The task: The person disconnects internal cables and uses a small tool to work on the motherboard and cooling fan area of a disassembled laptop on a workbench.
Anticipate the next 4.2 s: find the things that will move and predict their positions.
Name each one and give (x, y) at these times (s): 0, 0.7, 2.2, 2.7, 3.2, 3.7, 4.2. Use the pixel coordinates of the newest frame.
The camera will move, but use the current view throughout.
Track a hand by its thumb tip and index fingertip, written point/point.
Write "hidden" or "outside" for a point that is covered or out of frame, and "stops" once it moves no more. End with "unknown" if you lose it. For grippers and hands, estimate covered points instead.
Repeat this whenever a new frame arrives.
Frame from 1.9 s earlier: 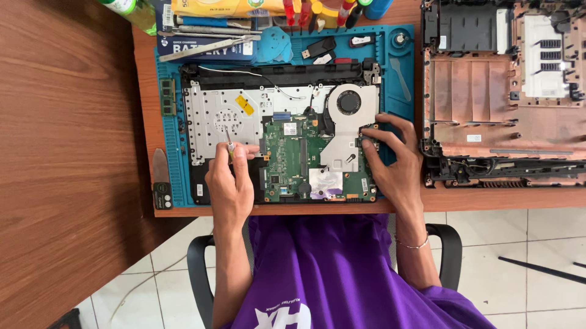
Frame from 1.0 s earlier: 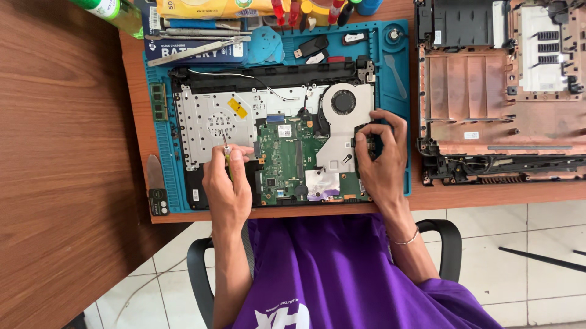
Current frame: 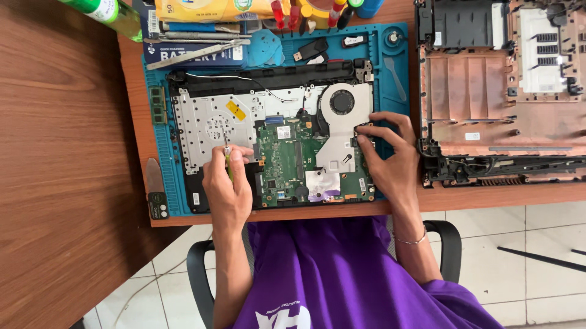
lime green precision screwdriver: (227, 153) (228, 151) (238, 154) (251, 153) (262, 151) (269, 151) (270, 152)
left hand: (236, 150)/(242, 154) (237, 150)/(244, 154) (247, 152)/(253, 152) (259, 151)/(262, 153) (271, 150)/(271, 149) (278, 151)/(275, 149) (278, 152)/(276, 151)
right hand: (361, 139)/(360, 130) (358, 136)/(362, 132) (362, 141)/(374, 108) (360, 140)/(373, 107) (361, 140)/(373, 108) (361, 139)/(375, 104) (360, 136)/(370, 109)

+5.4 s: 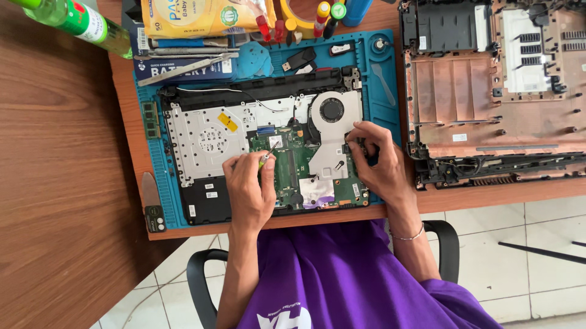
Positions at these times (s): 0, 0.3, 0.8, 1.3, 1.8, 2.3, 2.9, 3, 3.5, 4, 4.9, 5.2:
lime green precision screwdriver: (266, 158) (266, 157) (266, 157) (266, 156) (265, 156) (265, 157) (265, 157) (266, 156) (264, 157) (269, 158) (304, 139) (306, 138)
left hand: (271, 159)/(269, 159) (272, 158)/(269, 158) (272, 158)/(270, 157) (272, 157)/(269, 156) (272, 157)/(270, 156) (273, 157)/(270, 156) (272, 157)/(269, 156) (272, 157)/(269, 156) (271, 157)/(269, 155) (277, 158)/(272, 158) (291, 121)/(307, 139) (294, 119)/(310, 138)
right hand: (351, 143)/(360, 124) (351, 143)/(361, 126) (351, 143)/(361, 126) (351, 143)/(363, 126) (353, 149)/(371, 111) (353, 148)/(371, 104) (351, 148)/(373, 100) (351, 148)/(373, 101) (351, 149)/(374, 102) (350, 149)/(380, 104) (366, 169)/(376, 119) (367, 171)/(375, 119)

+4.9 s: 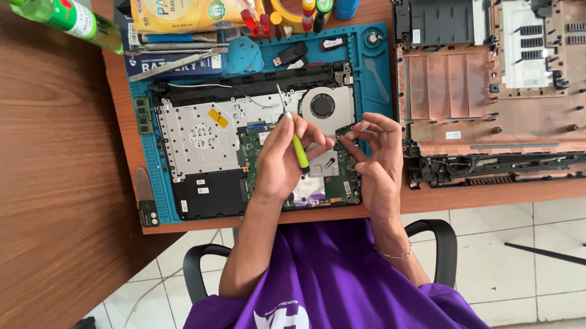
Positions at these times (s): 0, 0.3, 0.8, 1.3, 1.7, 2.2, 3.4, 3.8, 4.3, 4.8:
lime green precision screwdriver: (295, 137) (297, 136) (296, 139) (295, 139) (296, 140) (295, 140) (296, 142) (292, 146) (255, 149) (266, 79)
left hand: (282, 119)/(298, 137) (285, 117)/(302, 136) (285, 123)/(300, 141) (285, 126)/(301, 143) (287, 129)/(302, 147) (286, 128)/(301, 146) (287, 131)/(302, 149) (281, 133)/(296, 151) (250, 152)/(263, 133) (266, 84)/(263, 76)
right hand: (358, 168)/(369, 117) (359, 170)/(368, 117) (360, 170)/(369, 118) (366, 167)/(368, 122) (365, 163)/(368, 123) (370, 162)/(369, 124) (372, 162)/(370, 124) (354, 160)/(364, 130) (346, 142)/(362, 118) (344, 139)/(365, 116)

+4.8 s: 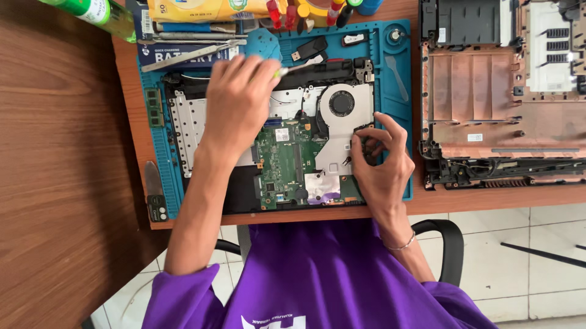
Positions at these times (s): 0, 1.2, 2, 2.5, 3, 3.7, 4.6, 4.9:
lime green precision screwdriver: (279, 73) (291, 55) (280, 66) stops
left hand: (278, 78)/(277, 70) (273, 61)/(289, 47) (319, 142)/(316, 134) (317, 139)/(316, 137) (312, 132)/(310, 132) (298, 117)/(297, 119) (314, 122)/(312, 103) (313, 123)/(312, 103)
right hand: (355, 137)/(380, 114) (356, 138)/(377, 119) (341, 145)/(347, 130) (341, 147)/(348, 131) (341, 146)/(346, 131) (349, 142)/(351, 130) (354, 147)/(382, 106) (353, 145)/(383, 103)

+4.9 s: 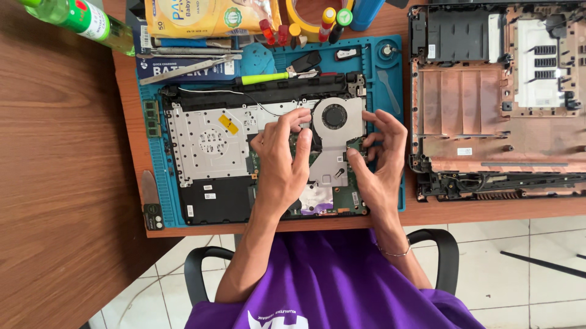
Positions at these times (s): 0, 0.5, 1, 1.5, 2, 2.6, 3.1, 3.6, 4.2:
lime green precision screwdriver: (275, 77) (275, 77) (275, 77) (275, 77) (275, 77) (275, 79) (272, 81) (281, 157) (278, 203)
left hand: (308, 132)/(307, 113) (299, 124)/(303, 108) (302, 128)/(305, 115) (303, 128)/(309, 115) (288, 133)/(293, 126) (268, 85)/(268, 73) (263, 85)/(263, 79) (272, 156)/(272, 152) (280, 199)/(277, 194)
right hand: (348, 153)/(378, 113) (357, 160)/(379, 117) (361, 159)/(380, 118) (355, 158)/(377, 117) (355, 152)/(367, 125) (353, 159)/(358, 139) (328, 195)/(322, 187) (336, 197)/(318, 189) (343, 200)/(322, 196)

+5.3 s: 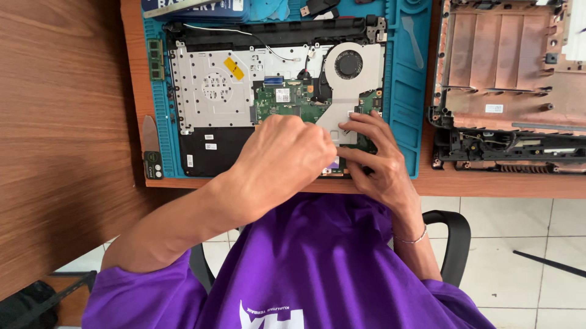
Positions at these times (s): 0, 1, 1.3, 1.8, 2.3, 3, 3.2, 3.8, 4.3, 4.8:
lime green precision screwdriver: hidden (198, 132) (155, 136) (148, 145) (179, 128) (317, 122) (324, 118) hidden hidden hidden
left hand: (310, 152)/(306, 152) (199, 135)/(196, 135) (157, 146)/(155, 146) (156, 149)/(151, 150) (184, 133)/(178, 132) (319, 132)/(314, 119) (318, 125)/(319, 118) (341, 125)/(332, 124) (341, 125)/(335, 122) (345, 130)/(337, 126)
right hand: (351, 161)/(336, 150) (354, 141)/(362, 123) (354, 140)/(363, 123) (354, 141)/(366, 121) (356, 141)/(353, 131) (356, 146)/(353, 136) stops

